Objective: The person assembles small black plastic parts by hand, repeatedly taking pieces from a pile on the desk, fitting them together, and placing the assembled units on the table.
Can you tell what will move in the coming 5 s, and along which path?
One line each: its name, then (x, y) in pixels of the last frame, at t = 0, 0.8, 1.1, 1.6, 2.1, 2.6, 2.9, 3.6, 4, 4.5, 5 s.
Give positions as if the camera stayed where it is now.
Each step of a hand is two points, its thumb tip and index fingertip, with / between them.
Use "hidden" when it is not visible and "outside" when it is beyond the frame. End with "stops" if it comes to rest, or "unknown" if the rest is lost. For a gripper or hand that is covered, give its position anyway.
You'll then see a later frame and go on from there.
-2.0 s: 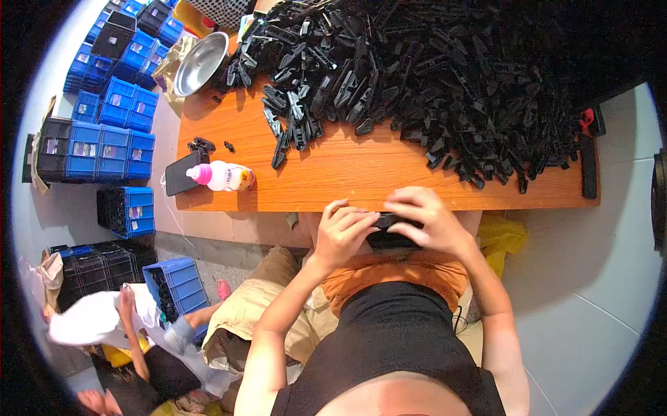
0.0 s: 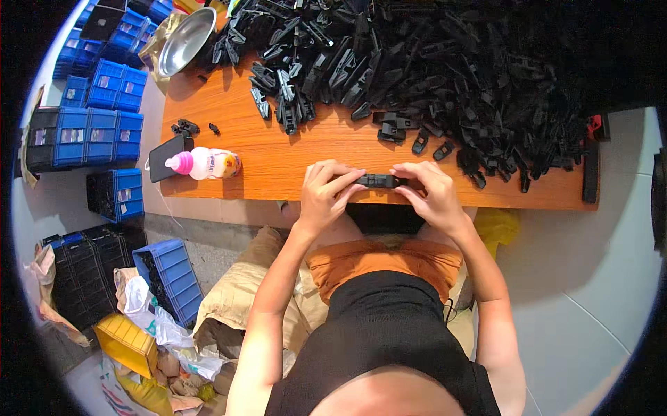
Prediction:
black plastic clip: hidden (298, 121) (292, 136) (353, 160) (363, 165) (360, 172) (384, 224) hidden hidden hidden hidden
small black plastic cap: (391, 135) (391, 135) (395, 148) (401, 168) (384, 168) (374, 172) hidden hidden hidden hidden hidden
black plastic clip: hidden hidden hidden hidden hidden hidden hidden (346, 156) (366, 168) stops
small black plastic cap: hidden hidden hidden (378, 119) (378, 119) (378, 119) (378, 119) (375, 142) (381, 168) stops
left hand: (358, 189)/(360, 171) (306, 130)/(296, 116) (291, 151)/(284, 141) (354, 184)/(343, 169) (351, 173)/(355, 149) (359, 176)/(359, 143) (359, 131)/(357, 109) (334, 169)/(331, 152) (350, 176)/(353, 159) stops
right hand: (399, 188)/(399, 166) (390, 181)/(388, 159) (387, 137)/(384, 118) (395, 174)/(400, 156) (388, 177)/(387, 155) (380, 182)/(376, 165) (397, 213)/(390, 199) (383, 149)/(378, 130) (387, 179)/(385, 158) stops

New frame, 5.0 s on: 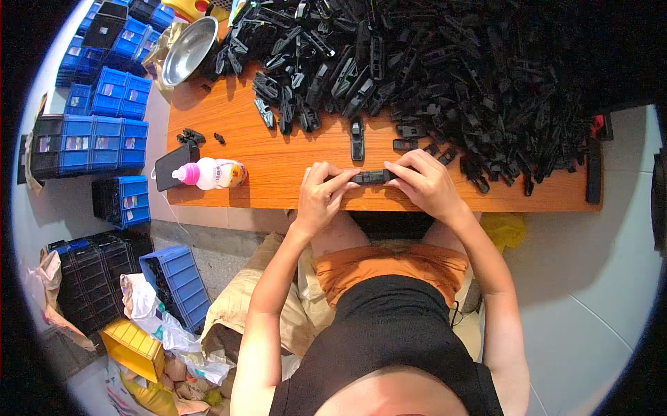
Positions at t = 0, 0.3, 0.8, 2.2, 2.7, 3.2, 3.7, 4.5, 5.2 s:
black plastic clip: (370, 178) (369, 181) (371, 218) hidden hidden hidden hidden hidden hidden
black plastic clip: (356, 139) (356, 139) (356, 139) (363, 183) hidden hidden hidden hidden hidden
small black plastic cap: (404, 145) (404, 145) (404, 145) (378, 185) hidden hidden hidden hidden hidden
black plastic clip: hidden hidden hidden hidden (343, 109) (375, 173) (372, 181) (372, 197) hidden
small black plastic cap: hidden hidden hidden hidden hidden (402, 137) (385, 181) (385, 197) hidden
left hand: (353, 187)/(356, 169) (353, 188)/(357, 170) (348, 174)/(359, 154) (351, 185)/(350, 170) (356, 110)/(340, 101) (364, 182)/(362, 166) (365, 184)/(362, 170) (369, 176)/(369, 163) (352, 158)/(356, 140)
right hand: (392, 185)/(388, 165) (389, 192)/(386, 171) (386, 220)/(379, 202) (378, 192)/(374, 175) (405, 187)/(401, 170) (417, 146)/(411, 130) (393, 186)/(390, 167) (391, 203)/(386, 188) (409, 158)/(417, 142)

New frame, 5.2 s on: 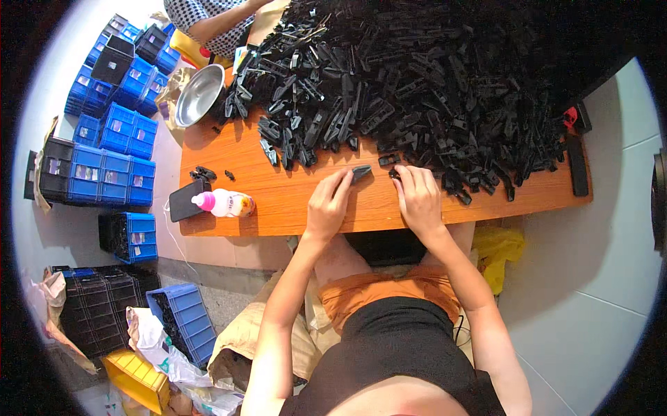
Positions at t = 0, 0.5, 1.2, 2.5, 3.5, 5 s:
black plastic clip: (357, 174) (339, 194) (356, 195) hidden hidden hidden
small black plastic cap: (395, 174) (400, 185) (372, 194) hidden hidden hidden
black plastic clip: hidden hidden hidden (338, 136) (371, 190) (372, 228)
small black plastic cap: (388, 160) (388, 160) (388, 160) (386, 153) (400, 187) (384, 232)
left hand: (347, 188)/(348, 172) (335, 216)/(350, 197) (344, 203)/(349, 183) (334, 156)/(331, 140) (362, 192)/(372, 181) (331, 150)/(332, 138)
right hand: (396, 183)/(401, 168) (399, 194)/(400, 180) (378, 204)/(376, 187) (392, 181)/(388, 163) (399, 194)/(409, 184) (405, 212)/(408, 199)

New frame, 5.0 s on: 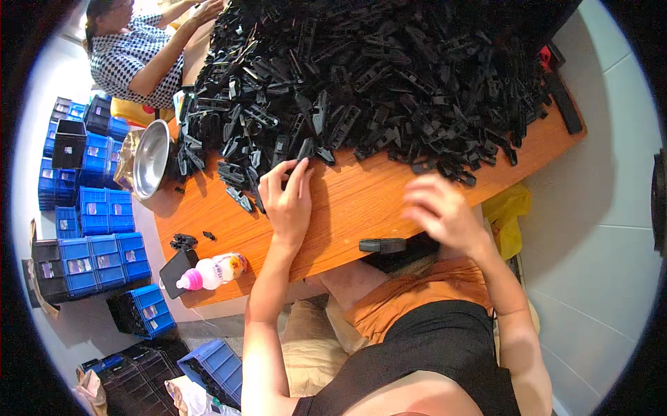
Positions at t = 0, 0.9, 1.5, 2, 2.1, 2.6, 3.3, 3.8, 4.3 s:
black plastic clip: (303, 154) (369, 196) (366, 205) hidden hidden hidden hidden hidden hidden
small black plastic cap: hidden (388, 195) (377, 205) hidden hidden hidden hidden hidden hidden
black plastic clip: hidden hidden hidden (305, 167) (307, 168) (322, 179) (373, 212) (386, 223) (386, 226)
small black plastic cap: hidden hidden hidden hidden hidden (440, 173) (440, 179) (407, 218) (401, 221)
left hand: (308, 173)/(304, 159) (355, 204)/(355, 191) (356, 211)/(356, 196) (313, 174)/(305, 162) (311, 173)/(303, 166) (327, 185)/(315, 164) (358, 227)/(359, 211) (363, 235)/(366, 219) (367, 238)/(371, 222)
right hand: (411, 216)/(410, 201) (387, 201)/(389, 188) (381, 217)/(375, 201) (423, 187)/(427, 175) (447, 177)/(461, 159) (434, 187)/(450, 164) (445, 183)/(440, 172) (410, 222)/(405, 207) (410, 228)/(403, 213)

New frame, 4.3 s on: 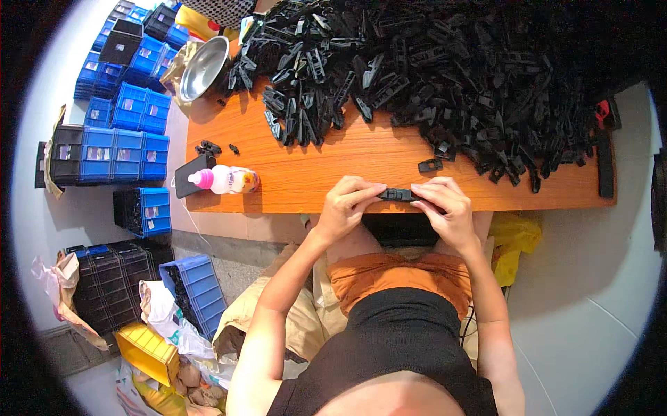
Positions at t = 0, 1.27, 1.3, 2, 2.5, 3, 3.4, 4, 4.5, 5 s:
black plastic clip: (395, 194) (394, 218) (398, 220) hidden hidden hidden hidden hidden hidden hidden
black plastic clip: hidden hidden hidden (316, 146) (349, 168) (374, 171) (375, 177) (381, 174) (383, 173) (386, 177)
small black plastic cap: (429, 165) (429, 165) (429, 165) (430, 174) (415, 169) (389, 173) (386, 178) hidden hidden hidden
left hand: (374, 200)/(383, 186) (356, 166)/(347, 146) (353, 159)/(342, 139) (314, 161)/(308, 154) (351, 186)/(340, 176) (358, 179)/(361, 158) (367, 183)/(363, 165) (375, 179)/(374, 163) (381, 182)/(377, 161) (385, 186)/(381, 162)
right hand: (416, 205)/(414, 188) (411, 222)/(406, 211) (412, 220)/(408, 206) (423, 175)/(428, 162) (423, 177)/(422, 161) (394, 182)/(391, 165) (398, 184)/(394, 170) (394, 181)/(390, 169) (388, 184)/(385, 161) (393, 183)/(389, 162)

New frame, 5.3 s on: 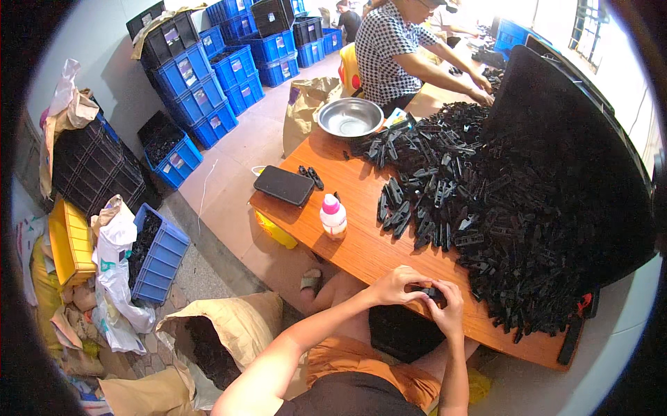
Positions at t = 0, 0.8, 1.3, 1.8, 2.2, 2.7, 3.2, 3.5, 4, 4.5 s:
black plastic clip: (427, 292) (431, 295) (414, 321) hidden hidden hidden hidden hidden hidden hidden
bunch of black plastic clips: hidden hidden hidden hidden (393, 218) (396, 218) (394, 231) (402, 256) (428, 269) (428, 260)
right hand: (426, 300)/(435, 283) (425, 301)/(435, 287) (414, 327)/(415, 312) (412, 326)/(412, 313) (411, 322)/(414, 312) (410, 324)/(412, 316) (411, 321)/(412, 314) (411, 319)/(413, 313) (431, 293)/(440, 278) (438, 299)/(439, 290)

